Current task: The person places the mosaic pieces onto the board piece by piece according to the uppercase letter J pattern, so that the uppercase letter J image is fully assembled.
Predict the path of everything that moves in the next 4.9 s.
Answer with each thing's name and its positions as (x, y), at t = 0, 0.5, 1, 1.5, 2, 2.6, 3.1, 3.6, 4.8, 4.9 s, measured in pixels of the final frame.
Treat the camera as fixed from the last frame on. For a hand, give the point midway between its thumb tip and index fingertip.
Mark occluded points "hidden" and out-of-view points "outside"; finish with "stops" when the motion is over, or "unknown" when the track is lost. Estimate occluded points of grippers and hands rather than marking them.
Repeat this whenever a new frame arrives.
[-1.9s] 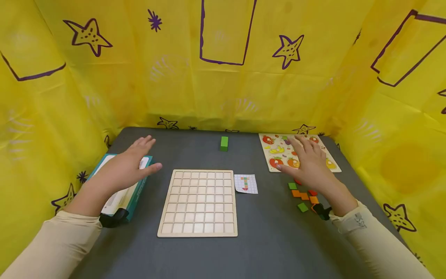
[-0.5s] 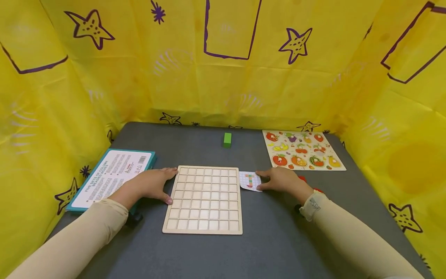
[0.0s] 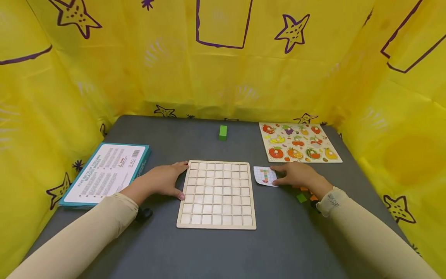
wooden grid board: (217, 194) (230, 195) stops
letter J pattern card: (265, 176) (276, 176) stops
orange square tile: (313, 190) (313, 190) (313, 190) (313, 190) (313, 190) (313, 190) (312, 188) (267, 172) (222, 173) (222, 173)
left hand: (185, 182) (197, 182) (198, 182) unknown
right hand: (269, 177) (279, 177) (289, 171) (321, 188) (318, 191) (317, 192) (316, 191) (270, 176) (223, 176) (224, 176)

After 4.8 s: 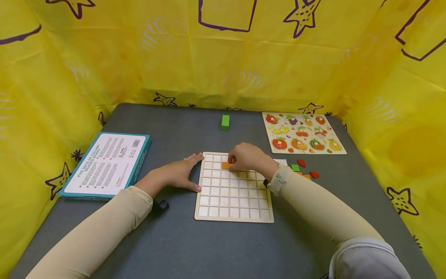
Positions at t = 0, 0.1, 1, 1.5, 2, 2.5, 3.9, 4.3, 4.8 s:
orange square tile: (307, 177) (307, 177) (307, 177) (307, 177) (306, 177) (305, 167) (243, 166) stops
right hand: (226, 168) (227, 168) (303, 175) (309, 181) (308, 180) (307, 173) (244, 169) (244, 169) (269, 162)

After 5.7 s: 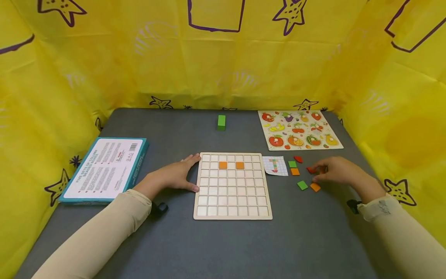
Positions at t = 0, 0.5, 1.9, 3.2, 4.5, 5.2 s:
green square tile: (292, 164) (292, 164) (292, 162) (231, 164) stops
right hand: (311, 177) (299, 167) (294, 166) (232, 166) (304, 173) (297, 174)

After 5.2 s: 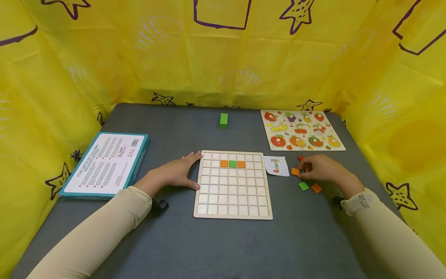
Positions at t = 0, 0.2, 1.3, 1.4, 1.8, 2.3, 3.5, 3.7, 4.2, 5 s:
orange square tile: (295, 171) (295, 169) (233, 171) stops
right hand: (299, 175) (298, 173) (236, 173) (235, 173) (236, 174) (239, 174) (316, 191) (315, 191) (314, 190) (300, 186)

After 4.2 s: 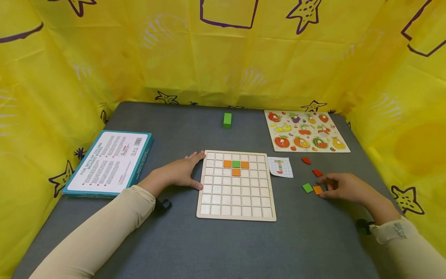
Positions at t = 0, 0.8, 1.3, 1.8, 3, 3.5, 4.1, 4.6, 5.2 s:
orange square tile: (318, 190) (317, 190) (317, 190) (317, 190) (317, 190) (317, 190) (315, 189) (303, 184) (241, 187)
green square tile: (307, 188) (302, 186) (292, 183) (245, 180) (236, 180) stops
right hand: (318, 192) (304, 188) (294, 187) (247, 184) (246, 182) (312, 191) (320, 192) (307, 190) (245, 190)

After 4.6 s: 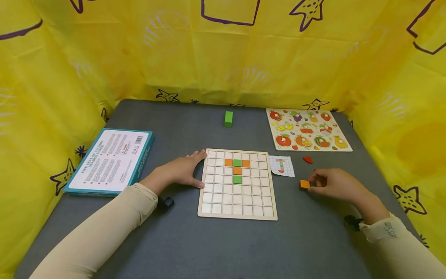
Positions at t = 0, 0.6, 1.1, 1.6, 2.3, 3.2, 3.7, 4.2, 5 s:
orange square tile: (305, 184) (242, 186) (237, 188) stops
red quarter-circle tile: (319, 172) (319, 172) (319, 172) (319, 172) (319, 172) (309, 171) (307, 171) (300, 168) (302, 175)
right hand: (309, 189) (246, 189) (241, 192) (240, 190) unknown

